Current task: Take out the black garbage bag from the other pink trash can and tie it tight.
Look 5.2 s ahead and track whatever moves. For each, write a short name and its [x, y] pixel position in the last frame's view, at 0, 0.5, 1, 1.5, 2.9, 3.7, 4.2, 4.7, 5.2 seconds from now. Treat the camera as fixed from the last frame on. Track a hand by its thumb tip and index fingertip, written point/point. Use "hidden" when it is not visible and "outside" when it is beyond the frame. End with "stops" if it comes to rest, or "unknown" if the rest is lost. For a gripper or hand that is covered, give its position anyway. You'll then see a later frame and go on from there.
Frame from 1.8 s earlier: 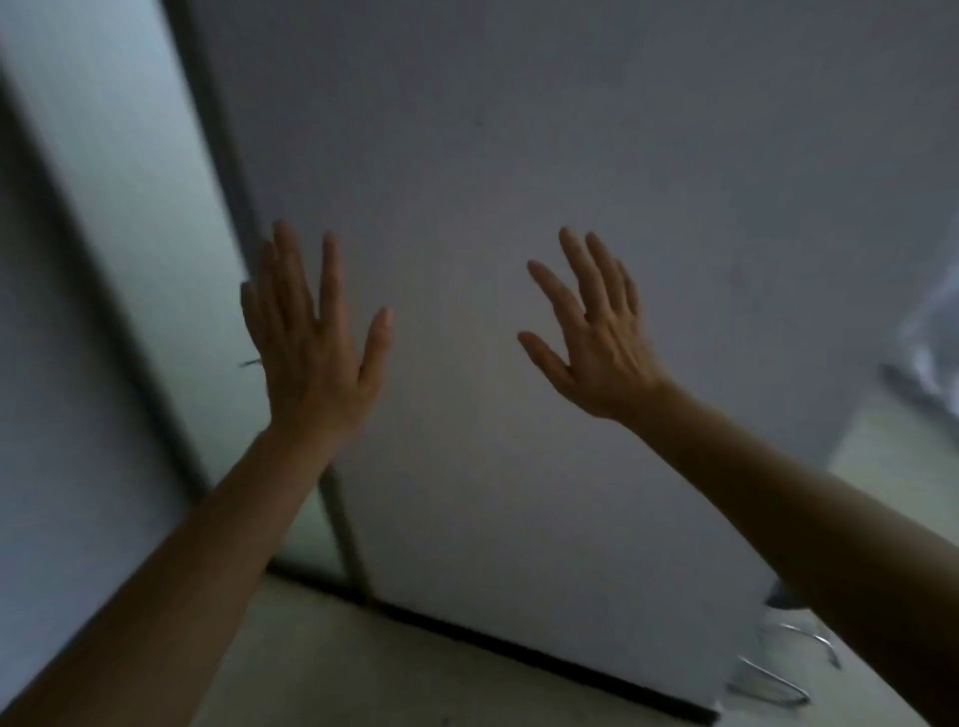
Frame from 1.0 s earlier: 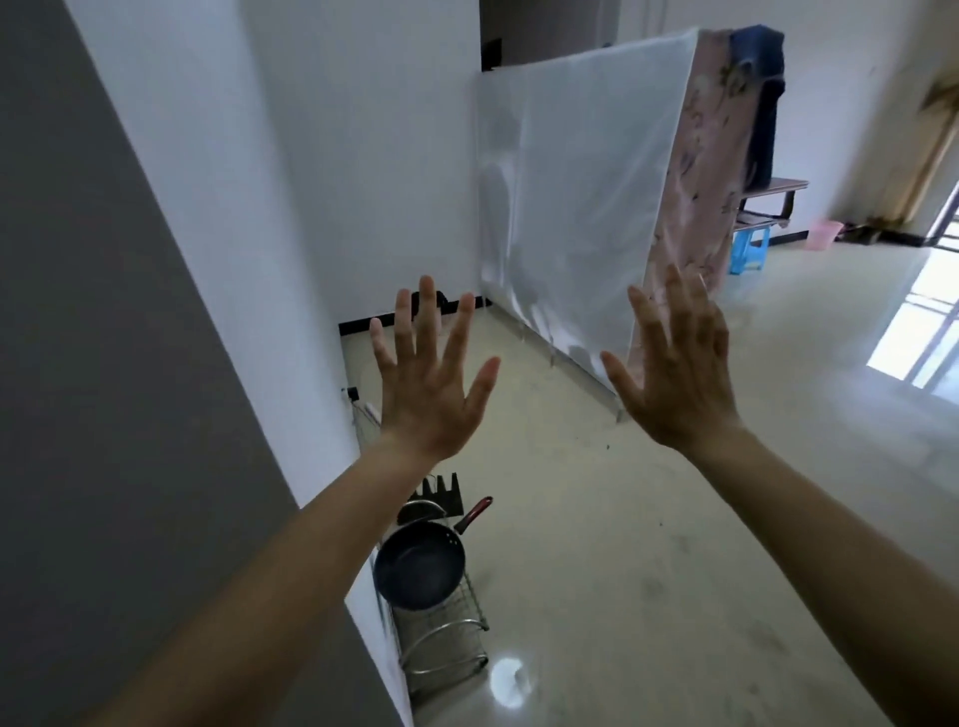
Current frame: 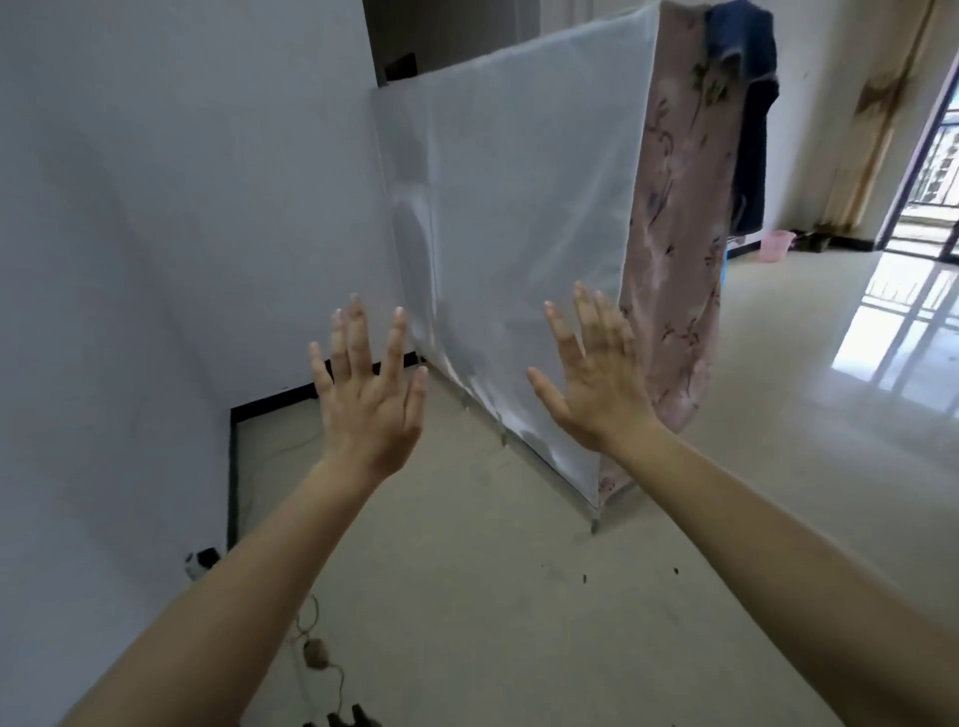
black garbage bag with handles: [340, 372] [340, 372] [340, 372] [340, 372] [340, 372] [340, 372] [332, 365] [329, 359] [320, 361]
left hand: [419, 369]/[396, 310] [347, 291]/[327, 263] [349, 255]/[336, 239] [319, 237]/[307, 230] [307, 306]/[301, 312] [312, 394]/[310, 403] [303, 361]/[305, 361] [307, 349]/[309, 349] [298, 351]/[301, 351]
right hand: [534, 370]/[553, 304] [405, 294]/[410, 259] [386, 252]/[391, 228] [349, 233]/[351, 216] [339, 303]/[349, 302] [365, 368]/[369, 380] [356, 353]/[356, 355] [347, 350]/[351, 355] [334, 356]/[339, 362]

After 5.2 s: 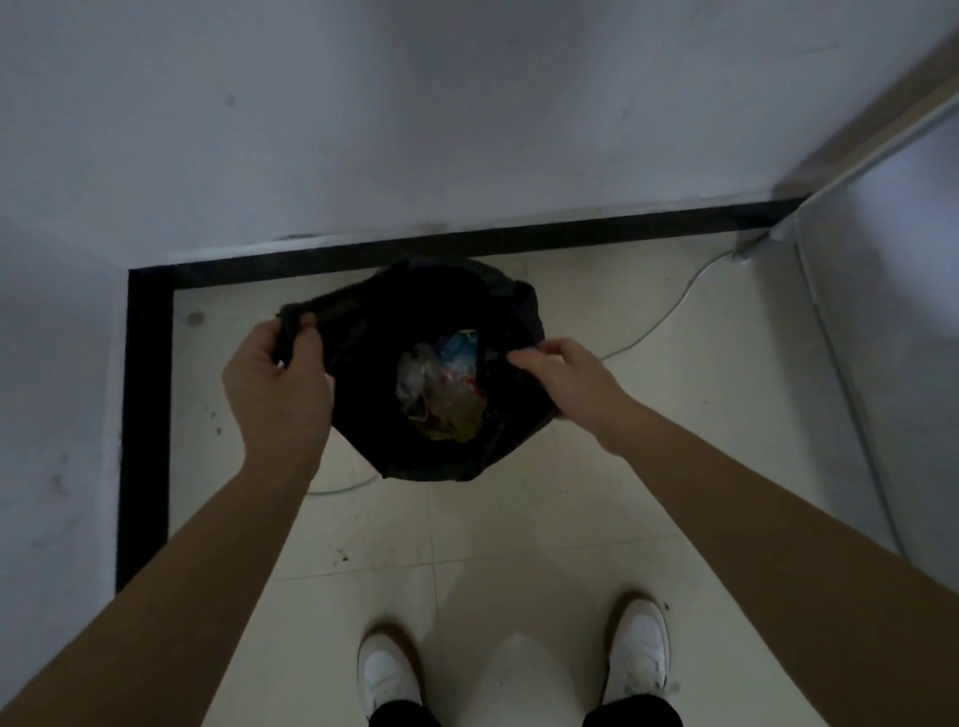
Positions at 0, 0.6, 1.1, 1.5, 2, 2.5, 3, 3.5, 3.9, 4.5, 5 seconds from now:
black garbage bag with handles: [432, 367] [463, 380] [449, 357] [457, 355] [465, 367] [435, 397] [376, 356] outside outside [725, 473] [691, 445]
left hand: [309, 319]/[325, 324] [375, 428]/[343, 433] [379, 399]/[359, 409] [378, 404]/[385, 423] [389, 398]/[382, 406] [290, 390]/[283, 397] outside/[35, 266] unknown
right hand: [514, 351]/[526, 359] [558, 357]/[555, 373] [524, 366]/[523, 350] [515, 378]/[523, 382] [512, 385]/[509, 390] [562, 374]/[557, 366] [515, 301]/[644, 270] unknown

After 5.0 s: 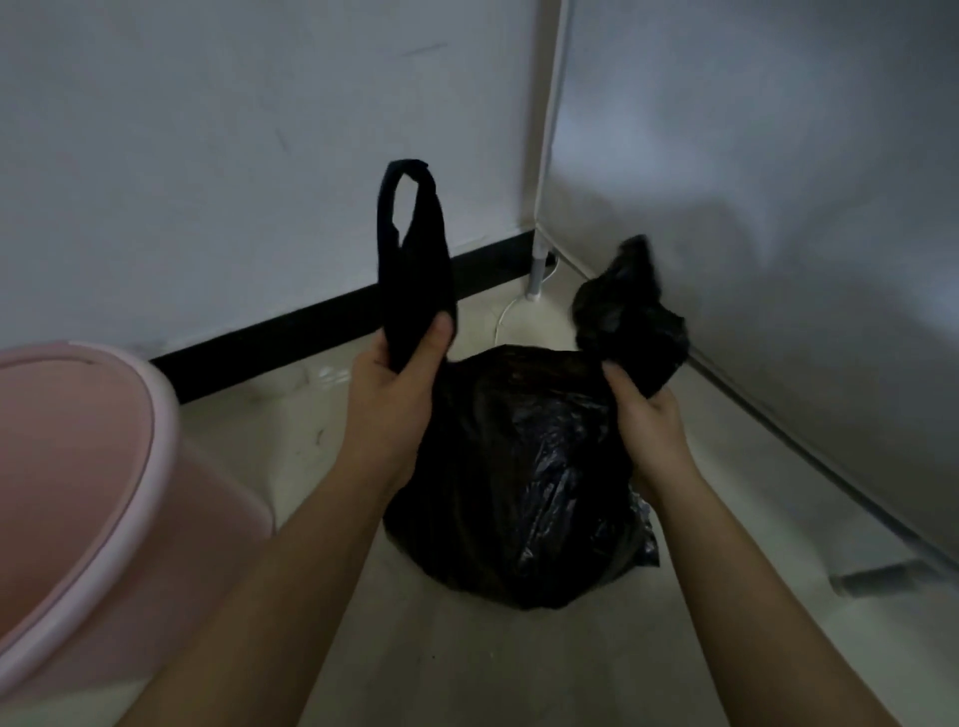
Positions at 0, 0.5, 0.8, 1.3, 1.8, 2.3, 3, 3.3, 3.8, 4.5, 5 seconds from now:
black garbage bag with handles: [521, 465] [467, 483] [455, 476] [454, 478] [447, 493] [459, 503] [450, 503] [447, 511] [438, 560] [437, 565] [429, 554]
left hand: [445, 321]/[448, 317] [346, 308]/[379, 336] [419, 362]/[422, 364] [358, 336]/[344, 331] [342, 300]/[344, 314] [323, 303]/[381, 329] [360, 448]/[318, 375] [354, 330]/[379, 360] [407, 500]/[396, 478] [372, 400]/[363, 461] [328, 389]/[364, 382]
right hand: [600, 358]/[595, 354] [526, 368]/[520, 396] [482, 410]/[506, 403] [518, 405]/[522, 393] [486, 395]/[497, 368] [540, 411]/[529, 412] [522, 355]/[510, 396] [501, 378]/[490, 415] [441, 443]/[451, 474] [444, 357]/[441, 334] [464, 408]/[449, 416]

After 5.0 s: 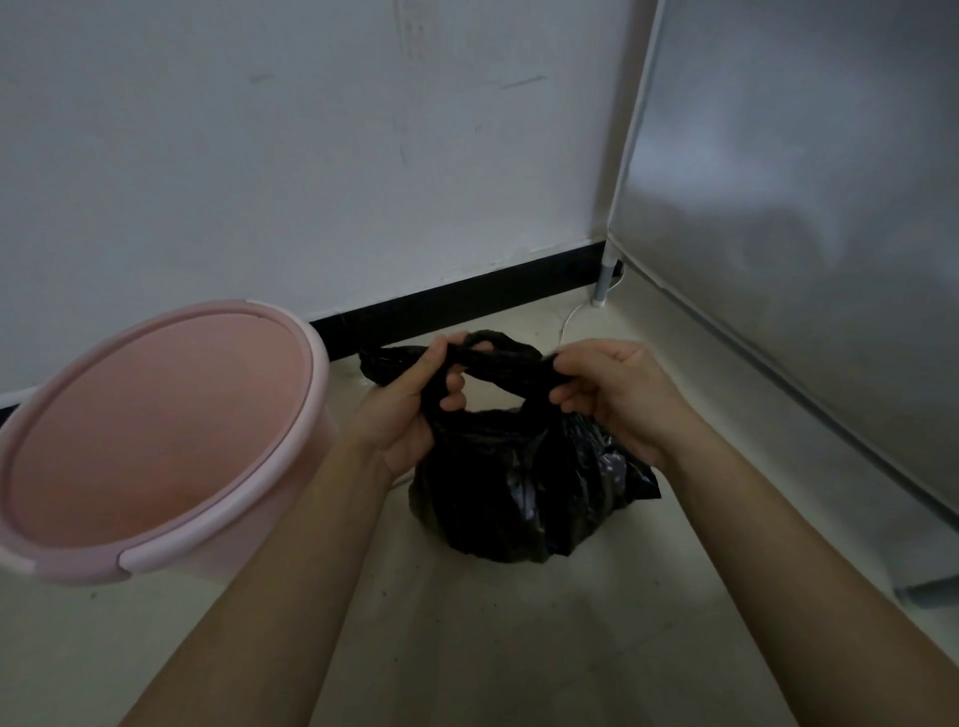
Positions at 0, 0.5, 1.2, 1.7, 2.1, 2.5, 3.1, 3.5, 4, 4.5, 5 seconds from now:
black garbage bag with handles: [517, 480] [501, 476] [499, 476] [513, 454] [522, 494] [535, 492] [540, 483] [545, 486] [525, 484] [513, 491] [533, 489]
left hand: [446, 342]/[472, 340] [455, 355]/[476, 353] [438, 355]/[448, 345] [426, 330]/[458, 346] [385, 424]/[397, 447] [405, 403]/[432, 436] [490, 436]/[470, 421] [501, 413]/[493, 427] [468, 405]/[485, 421] [498, 415]/[502, 420] [478, 396]/[514, 424]
right hand: [553, 364]/[543, 367] [528, 395]/[515, 341] [509, 413]/[493, 420] [585, 333]/[553, 331] [648, 431]/[666, 428] [661, 382]/[647, 391] [580, 392]/[571, 385] [561, 409]/[555, 427] [544, 412]/[555, 433] [521, 439]/[531, 450] [523, 369]/[516, 366]

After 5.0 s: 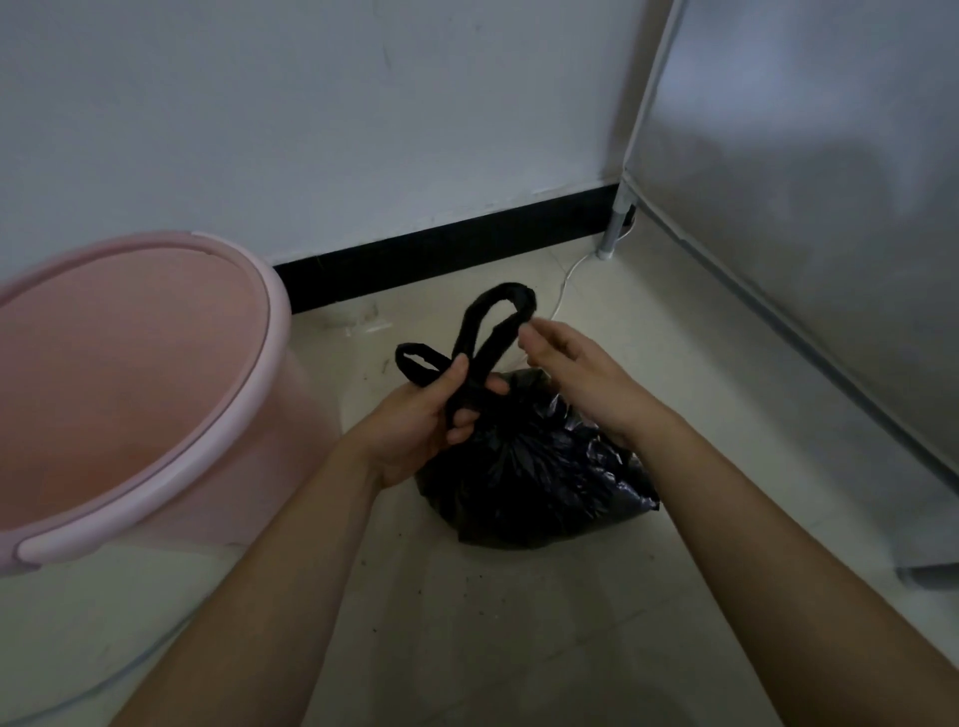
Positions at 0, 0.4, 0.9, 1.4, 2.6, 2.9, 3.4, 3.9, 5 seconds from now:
black garbage bag with handles: [527, 465] [527, 463] [519, 457] [511, 448] [522, 472] [530, 484] [532, 492] [504, 478] [435, 392]
left hand: [468, 356]/[508, 390] [436, 341]/[485, 387] [492, 378]/[438, 383] [487, 418]/[441, 392] [480, 373]/[472, 354] [469, 402]/[451, 376] [480, 407]/[459, 384] [447, 426]/[428, 419] [362, 425]/[358, 370]
right hand: [523, 327]/[514, 322] [605, 306]/[567, 323] [603, 304]/[604, 329] [531, 380]/[511, 350] [512, 420]/[496, 393] [512, 407]/[495, 410] [508, 394]/[498, 379] [571, 425]/[570, 424] [522, 378]/[521, 334]

